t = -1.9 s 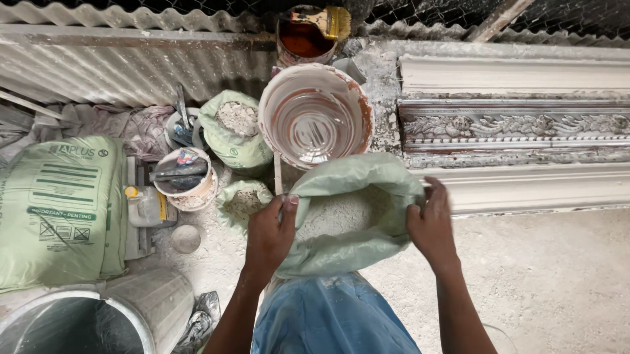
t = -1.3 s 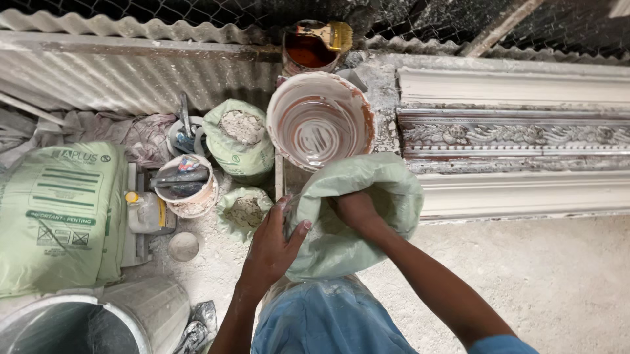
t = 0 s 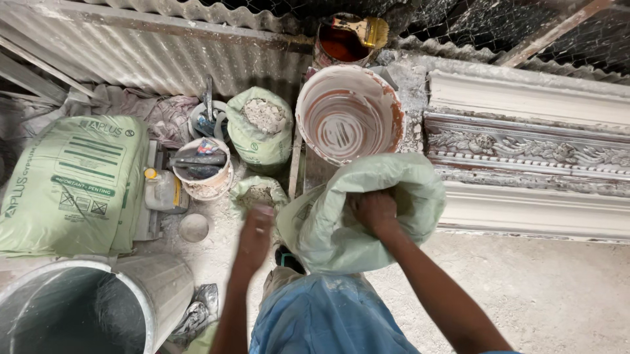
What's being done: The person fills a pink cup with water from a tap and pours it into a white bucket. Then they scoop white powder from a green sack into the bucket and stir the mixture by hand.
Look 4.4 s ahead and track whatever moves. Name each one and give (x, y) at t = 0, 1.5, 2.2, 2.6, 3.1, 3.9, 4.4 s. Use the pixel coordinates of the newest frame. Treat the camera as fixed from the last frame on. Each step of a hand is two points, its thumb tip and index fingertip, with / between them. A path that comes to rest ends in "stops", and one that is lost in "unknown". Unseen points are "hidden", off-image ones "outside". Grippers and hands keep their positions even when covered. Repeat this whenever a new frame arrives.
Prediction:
green sack of white powder: (360, 214) (365, 216) (344, 232) (301, 271) (365, 220) (374, 210) (372, 211)
left hand: (272, 217)/(260, 203) (358, 233)/(354, 196) (110, 306)/(126, 281) (66, 352)/outside (342, 212)/(313, 189) (337, 172)/(326, 169) (319, 176)/(313, 165)
right hand: (349, 200)/(359, 191) (379, 212)/(372, 208) (345, 198)/(341, 192) (259, 255)/(246, 248) (348, 209)/(349, 201) (336, 234)/(330, 223) (340, 214)/(331, 196)

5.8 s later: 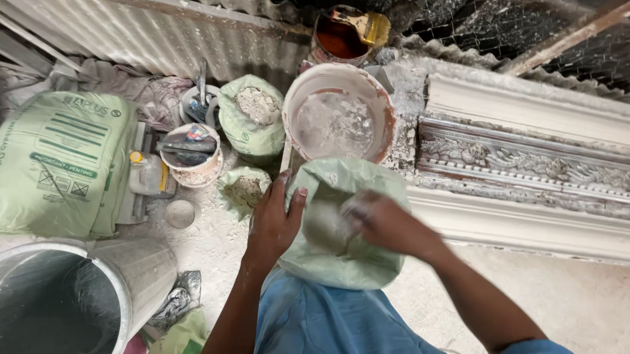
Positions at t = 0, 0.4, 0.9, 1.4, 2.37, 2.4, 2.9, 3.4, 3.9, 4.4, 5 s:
green sack of white powder: (343, 224) (350, 226) (336, 235) (339, 200) (346, 220) (347, 221) (350, 226) (350, 223) (340, 226) stops
left hand: (303, 189)/(288, 171) (310, 199)/(293, 175) (303, 225)/(310, 217) (159, 255)/(176, 248) (310, 197)/(291, 188) (310, 195)/(291, 188) (306, 215)/(300, 208) (314, 222)/(298, 207) (314, 202)/(300, 188) (305, 185)/(290, 171) (295, 185)/(282, 174)
right hand: (353, 220)/(347, 217) (351, 224)/(352, 223) (342, 216)/(336, 197) (317, 212)/(313, 202) (309, 219)/(310, 203) (311, 220)/(313, 206) (362, 190)/(368, 182) (350, 181)/(356, 176) (299, 216)/(300, 209) (320, 221)/(320, 209) (347, 138)/(348, 130)

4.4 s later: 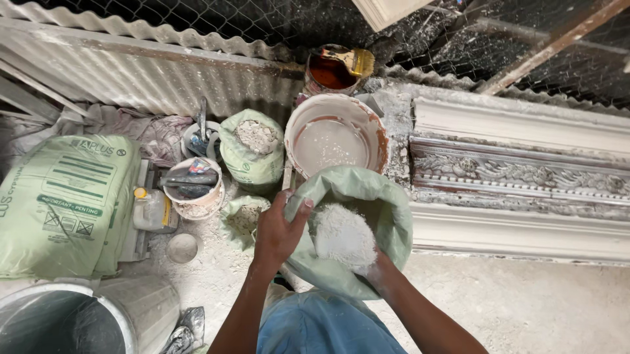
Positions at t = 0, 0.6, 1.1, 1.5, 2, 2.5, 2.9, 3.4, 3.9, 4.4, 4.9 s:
left hand: (310, 203)/(294, 192) (300, 204)/(287, 196) (301, 205)/(287, 198) (309, 204)/(303, 198) (312, 224)/(312, 210) (312, 213)/(313, 212) (310, 203)/(308, 212) (299, 188)/(296, 201) (299, 201)/(299, 212) (302, 200)/(297, 209) (314, 210)/(311, 204)
right hand: (325, 239)/(324, 227) (345, 158)/(345, 152) (347, 131)/(340, 129) (337, 225)/(332, 221) (372, 198)/(375, 194) (309, 217)/(310, 211) (310, 243)/(306, 231) (331, 229)/(327, 209) (361, 123)/(354, 124) (371, 136)/(362, 127) (340, 230)/(349, 222)

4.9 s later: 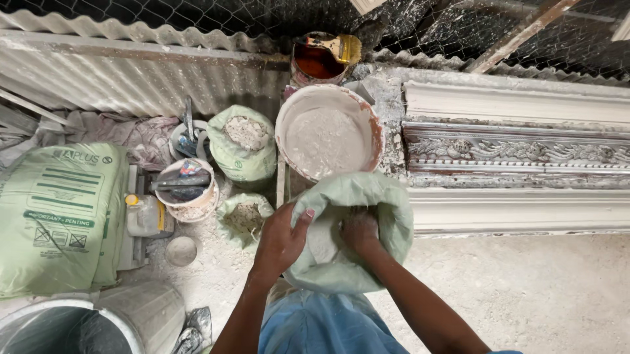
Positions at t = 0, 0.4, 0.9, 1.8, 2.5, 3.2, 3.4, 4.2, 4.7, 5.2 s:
left hand: (311, 209)/(307, 202) (310, 207)/(309, 202) (311, 208)/(309, 205) (302, 195)/(302, 197) (301, 200)/(299, 210) (316, 208)/(307, 208) (313, 208)/(309, 204) (307, 206)/(306, 206) (310, 202)/(308, 203) (300, 196)/(298, 192)
right hand: (339, 222)/(346, 214) (309, 255)/(314, 250) (298, 216)/(295, 208) (329, 234)/(323, 216) (349, 113)/(342, 120) (338, 237)/(335, 222) (347, 225)/(353, 223) (333, 213)/(340, 212) (299, 234)/(292, 234) (321, 237)/(312, 233)

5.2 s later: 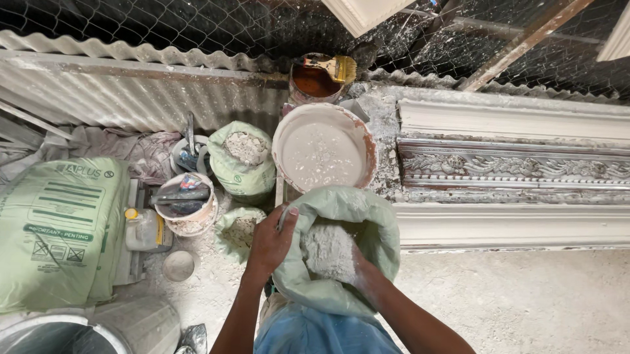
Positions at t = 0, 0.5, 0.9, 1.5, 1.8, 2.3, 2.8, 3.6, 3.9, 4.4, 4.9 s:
right hand: (316, 251)/(308, 247) (348, 187)/(340, 179) (333, 128)/(332, 122) (343, 233)/(332, 239) (307, 224)/(305, 218) (294, 253)/(285, 248) (318, 249)/(309, 241) (334, 135)/(329, 134) (344, 144)/(340, 146) (332, 234)/(338, 230) (309, 268)/(316, 265)

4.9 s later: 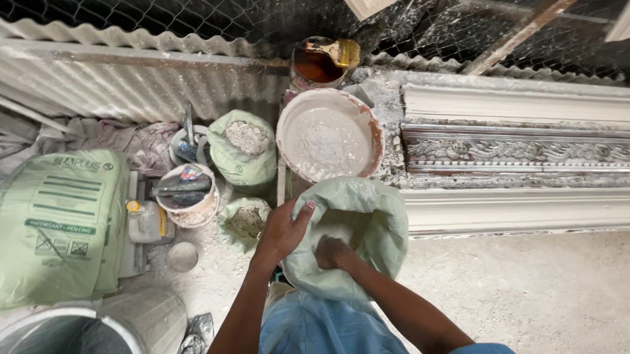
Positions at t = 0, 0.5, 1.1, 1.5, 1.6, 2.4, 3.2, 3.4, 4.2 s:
left hand: (312, 204)/(310, 200) (313, 205)/(309, 203) (306, 198)/(303, 195) (302, 194)/(300, 193) (303, 194)/(300, 193) (305, 196)/(301, 194) (307, 203)/(303, 201) (308, 200)/(297, 196) (309, 200)/(305, 200)
right hand: (315, 256)/(322, 253) (300, 223)/(299, 204) (326, 238)/(314, 233) (361, 195)/(347, 198) (369, 163)/(354, 168) (328, 132)/(332, 139) (325, 238)/(335, 239) (315, 244)/(330, 232) (296, 252)/(293, 246)

